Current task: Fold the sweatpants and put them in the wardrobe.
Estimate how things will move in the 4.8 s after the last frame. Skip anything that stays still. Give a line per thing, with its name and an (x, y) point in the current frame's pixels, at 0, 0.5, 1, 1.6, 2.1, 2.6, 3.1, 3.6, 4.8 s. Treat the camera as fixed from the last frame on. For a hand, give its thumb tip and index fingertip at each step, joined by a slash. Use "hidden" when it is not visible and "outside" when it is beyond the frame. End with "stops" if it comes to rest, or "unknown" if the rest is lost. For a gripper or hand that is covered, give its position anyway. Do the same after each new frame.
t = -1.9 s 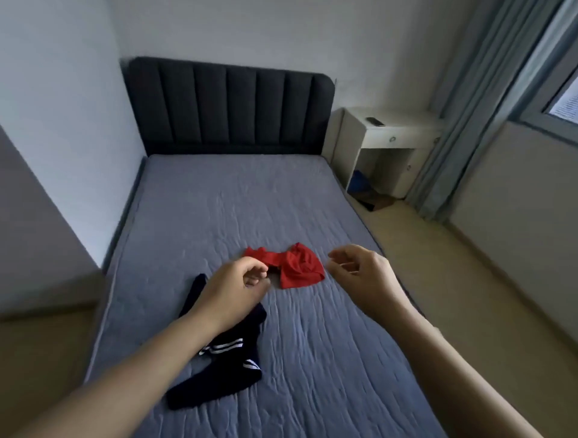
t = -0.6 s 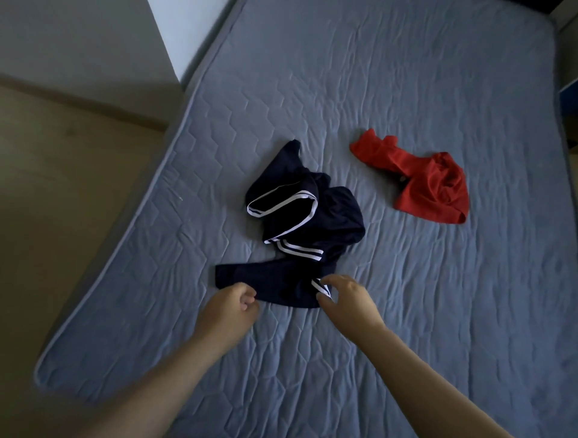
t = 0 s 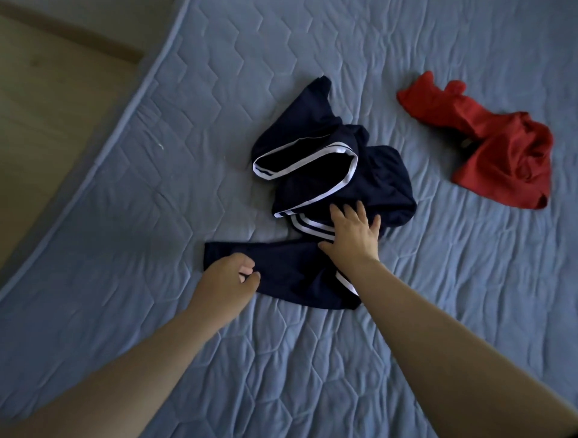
navy sweatpants with white stripes: (325, 208) (331, 220) (342, 242) (338, 235) (351, 236) (379, 256) (534, 321) hidden hidden
left hand: (256, 268)/(255, 261) (296, 266)/(283, 248) (389, 324)/(375, 282) (427, 359)/(425, 340) (447, 378)/(458, 320) (525, 393)/(505, 348) outside unknown
right hand: (323, 242)/(335, 203) (363, 272)/(355, 274) (457, 370)/(438, 367) (519, 368)/(510, 367) (496, 397)/(495, 384) (577, 383)/(557, 369) outside unknown

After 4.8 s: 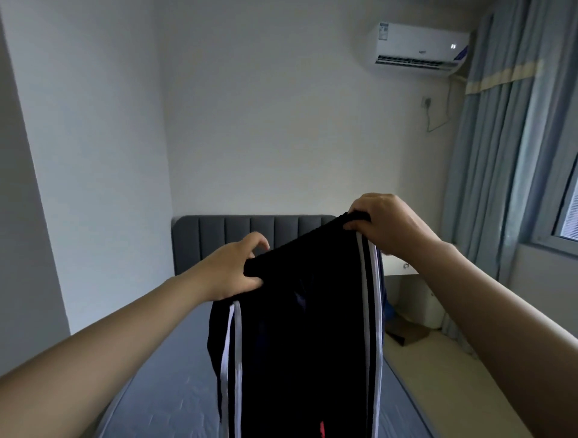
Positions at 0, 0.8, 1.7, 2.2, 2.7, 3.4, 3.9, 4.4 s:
navy sweatpants with white stripes: (303, 352) (309, 357) (300, 351) (307, 360) (286, 350) (255, 348) (266, 343) (258, 354)
left hand: (266, 281)/(272, 254) (241, 254)/(223, 258) (235, 228)/(232, 236) (297, 232)/(287, 230) (294, 243)/(274, 220) (239, 245)/(250, 228) (225, 251)/(242, 232) (243, 266)/(232, 250)
right hand: (345, 222)/(350, 219) (370, 237)/(385, 236) (360, 236)/(360, 243) (314, 227)/(320, 241) (311, 240)/(295, 228) (294, 252)/(329, 245) (282, 232)/(297, 236) (264, 251)/(269, 241)

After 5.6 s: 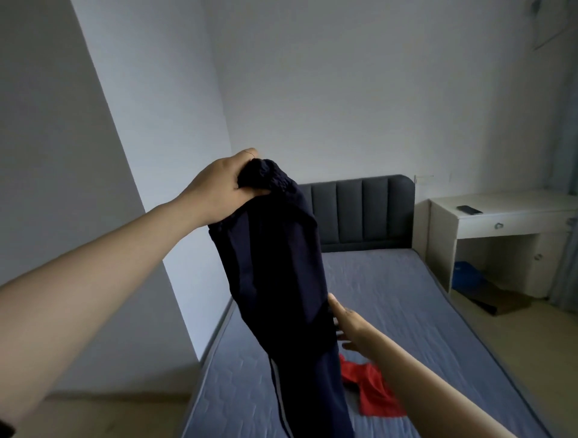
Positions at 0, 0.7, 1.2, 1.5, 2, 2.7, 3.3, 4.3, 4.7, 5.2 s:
navy sweatpants with white stripes: (289, 316) (261, 326) (272, 352) (286, 361) (307, 345) (393, 366) outside outside outside outside
left hand: (270, 188)/(261, 176) (241, 204)/(228, 194) (224, 224)/(215, 209) (230, 226)/(219, 211) (228, 219)/(226, 220) (355, 225)/(336, 224) (574, 255)/(526, 255) outside outside outside
right hand: (329, 293)/(322, 313) (294, 293)/(268, 325) (310, 309)/(309, 336) (329, 310)/(325, 328) (363, 297)/(358, 284) (455, 344)/(468, 348) outside outside outside outside

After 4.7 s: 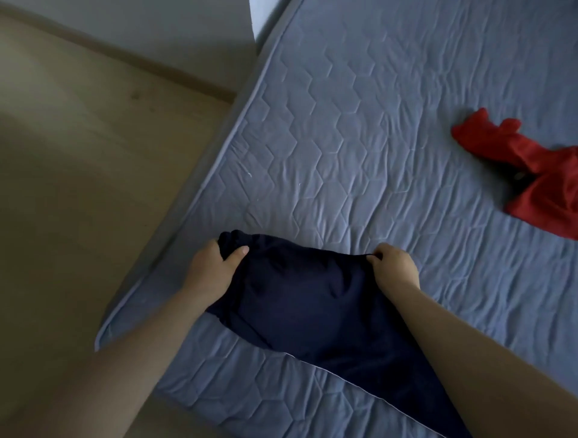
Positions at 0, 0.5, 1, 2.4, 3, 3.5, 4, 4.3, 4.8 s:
navy sweatpants with white stripes: (348, 321) (345, 322) (417, 355) (502, 390) (496, 387) (525, 390) (549, 400) (567, 405) outside
left hand: (246, 244)/(234, 256) (266, 259)/(256, 238) (438, 337)/(435, 322) outside/(562, 414) outside/(562, 420) outside outside outside outside
right hand: (372, 254)/(375, 259) (357, 265)/(367, 248) (517, 402)/(520, 390) outside outside outside outside outside outside

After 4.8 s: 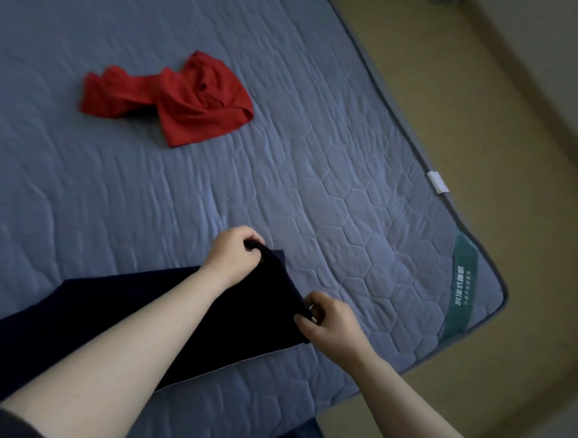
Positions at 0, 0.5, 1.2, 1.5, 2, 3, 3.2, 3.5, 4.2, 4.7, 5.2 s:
navy sweatpants with white stripes: (194, 330) (6, 398) outside outside outside outside outside (4, 387) outside outside (18, 389)
left hand: (254, 250)/(263, 248) (51, 323)/(29, 298) outside outside outside (10, 426)/(30, 434) (29, 417)/(25, 422) (32, 414)/(31, 416) outside outside outside
right hand: (298, 315)/(307, 315) (61, 413)/(73, 405) outside outside outside outside outside (2, 341)/(22, 324) outside (5, 326)/(24, 331) (70, 379)/(104, 354)

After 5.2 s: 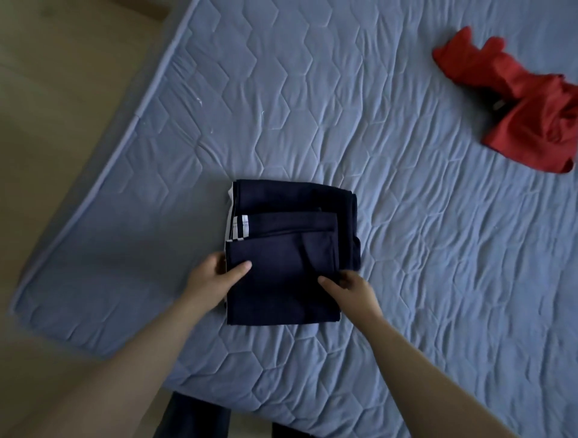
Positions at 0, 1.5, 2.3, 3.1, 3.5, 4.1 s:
left hand: (249, 260)/(242, 256) (262, 227)/(238, 225) (264, 230)/(256, 224) unknown
right hand: (319, 277)/(333, 274) (320, 241)/(361, 235) (327, 244)/(345, 236) unknown

